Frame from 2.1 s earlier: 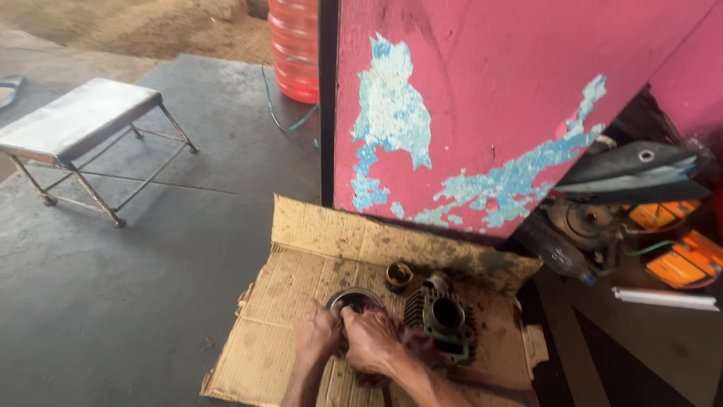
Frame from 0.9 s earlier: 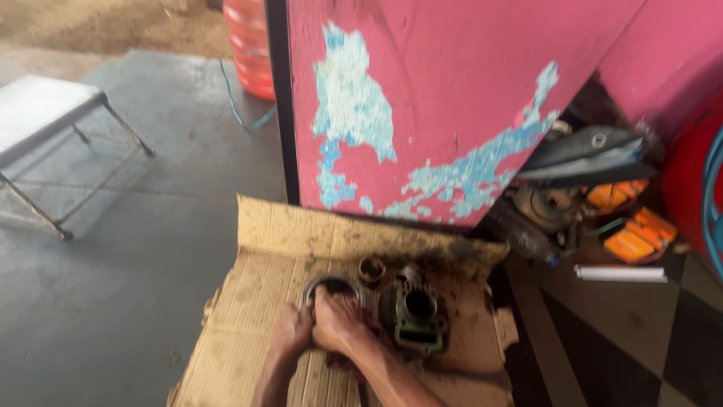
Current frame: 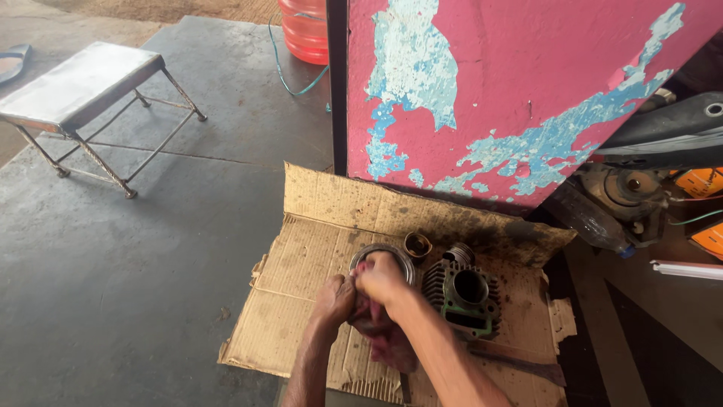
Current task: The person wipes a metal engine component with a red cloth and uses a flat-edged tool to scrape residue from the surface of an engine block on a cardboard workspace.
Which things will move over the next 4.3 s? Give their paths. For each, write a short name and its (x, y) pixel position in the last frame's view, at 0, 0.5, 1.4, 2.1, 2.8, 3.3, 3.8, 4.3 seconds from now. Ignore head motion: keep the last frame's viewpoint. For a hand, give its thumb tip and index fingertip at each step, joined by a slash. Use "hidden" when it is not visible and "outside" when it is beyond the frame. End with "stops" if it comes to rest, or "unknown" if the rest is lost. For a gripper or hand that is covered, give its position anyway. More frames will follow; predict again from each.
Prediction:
round metal flywheel: (381, 270) (382, 265) (378, 257) (382, 270) (384, 260) (321, 255) (309, 229) (321, 250)
red cloth: (384, 330) (367, 311) (382, 292) (538, 348) (516, 349) (519, 349) (509, 341) (543, 348)
left hand: (352, 269)/(349, 288) (354, 271)/(347, 266) (366, 262)/(352, 268) (371, 268)/(363, 266) (400, 281)/(390, 279) (280, 245)/(299, 237) (326, 240)/(303, 233) (350, 269)/(337, 255)
right hand: (362, 282)/(361, 266) (372, 258)/(371, 249) (384, 269)/(393, 250) (564, 338)/(563, 333) (528, 357)/(550, 334) (526, 349)/(547, 323) (516, 347)/(536, 320) (571, 349)/(582, 319)

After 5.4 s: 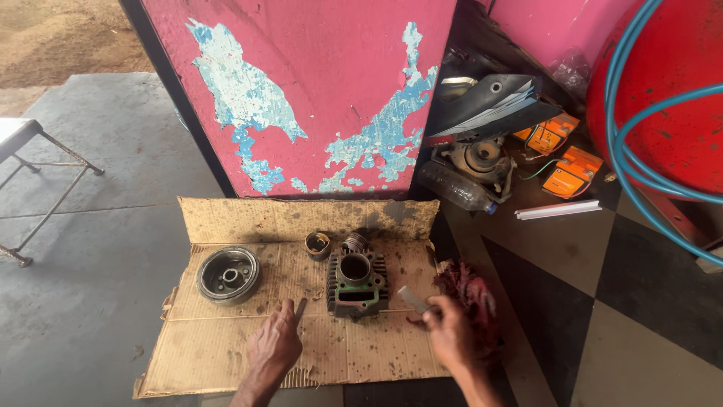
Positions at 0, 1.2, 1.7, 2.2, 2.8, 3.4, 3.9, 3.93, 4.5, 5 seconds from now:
flat metal scraper: (420, 305) (427, 282) (424, 286) (406, 284) stops
thin dark hacksaw blade: (296, 320) (277, 334) stops
left hand: (291, 327)/(290, 313) (354, 342)/(361, 301) (334, 334)/(333, 292) (341, 299)/(333, 300) (335, 293)/(332, 303) (329, 286)/(326, 293) (320, 283)/(319, 289) (319, 282)/(318, 287) (336, 301)/(328, 289) (335, 291)/(333, 290)
right hand: (427, 318)/(425, 309) (447, 300)/(442, 294) (433, 300)/(426, 299) (410, 306)/(413, 312) (407, 305)/(409, 313) (405, 305)/(408, 314) (406, 305)/(409, 312) stops

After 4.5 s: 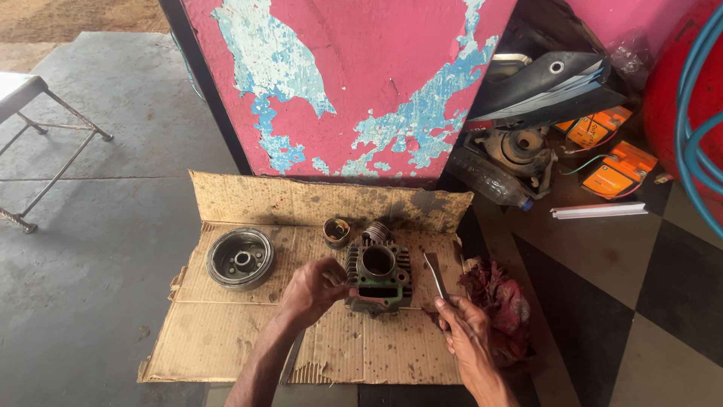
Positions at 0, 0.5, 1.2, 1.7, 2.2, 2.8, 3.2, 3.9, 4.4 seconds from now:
flat metal scraper: (439, 283) (436, 284) (434, 283) (430, 285) (430, 285) (401, 276) (388, 278) (393, 280) (393, 284)
left hand: (354, 294)/(345, 280) (353, 284)/(351, 282) (346, 282)/(340, 285) (346, 278)/(347, 289) (358, 287)/(354, 286) (372, 299)/(356, 270) (371, 302)/(365, 261) (368, 304)/(374, 266) (349, 326)/(350, 275)
right hand: (438, 301)/(437, 305) (432, 300)/(434, 307) (432, 301)/(431, 308) (429, 302)/(429, 312) (428, 304)/(427, 309) (400, 305)/(408, 316) (386, 303)/(398, 295) (392, 303)/(402, 295) (396, 305)/(404, 298)

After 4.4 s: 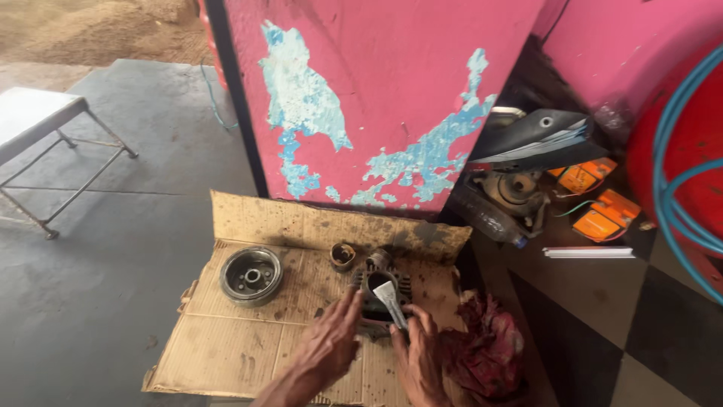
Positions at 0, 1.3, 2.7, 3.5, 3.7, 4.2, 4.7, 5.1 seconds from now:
flat metal scraper: (393, 308) (419, 306) (423, 330) (422, 326) (422, 321) (435, 319) (430, 323) (420, 321)
left hand: (350, 346)/(353, 296) (363, 334)/(352, 270) (376, 347)/(349, 268) (379, 333)/(357, 265) (382, 316)/(357, 267) (348, 289)/(356, 285) (364, 309)/(356, 283) (363, 310)/(355, 283)
right hand: (395, 328)/(403, 322) (415, 324)/(416, 324) (423, 361)/(432, 334) (422, 347)/(427, 327) (423, 340)/(430, 322) (430, 339)/(440, 320) (431, 348)/(434, 325) (420, 341)/(425, 318)

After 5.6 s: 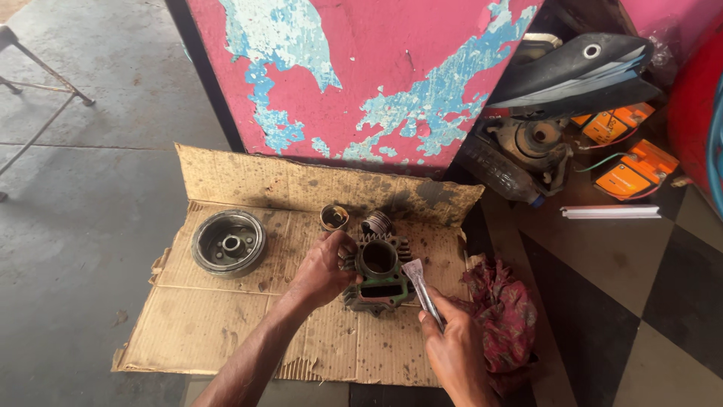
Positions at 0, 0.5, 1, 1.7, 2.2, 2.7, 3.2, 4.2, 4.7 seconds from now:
left hand: (360, 281)/(350, 250) (352, 273)/(350, 251) (367, 320)/(344, 229) (373, 320)/(342, 235) (371, 312)/(341, 232) (372, 309)/(343, 230) (364, 310)/(340, 230) (365, 308)/(354, 239) (361, 309)/(338, 258)
right hand: (420, 313)/(426, 290) (429, 317)/(435, 293) (431, 320)/(439, 315) (423, 302)/(417, 306) (419, 303)/(411, 307) (414, 310)/(413, 311) (409, 316)/(411, 317) stops

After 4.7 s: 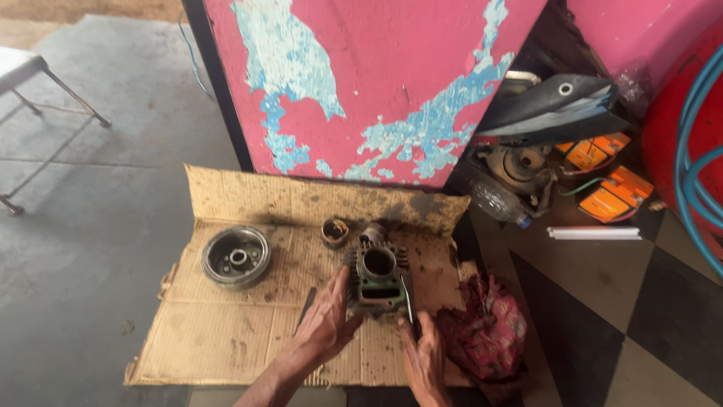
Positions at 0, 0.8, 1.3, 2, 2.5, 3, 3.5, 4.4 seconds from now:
flat metal scraper: (409, 304) (417, 291) (422, 260) (382, 324) (374, 315) (369, 316) (369, 314) (366, 306)
right hand: (403, 320)/(407, 324) (407, 306)/(411, 304) (417, 276)/(425, 254) (381, 342)/(386, 313) (377, 338)/(380, 319) (374, 340)/(377, 320) (373, 339)/(374, 314) (369, 333)/(375, 312)

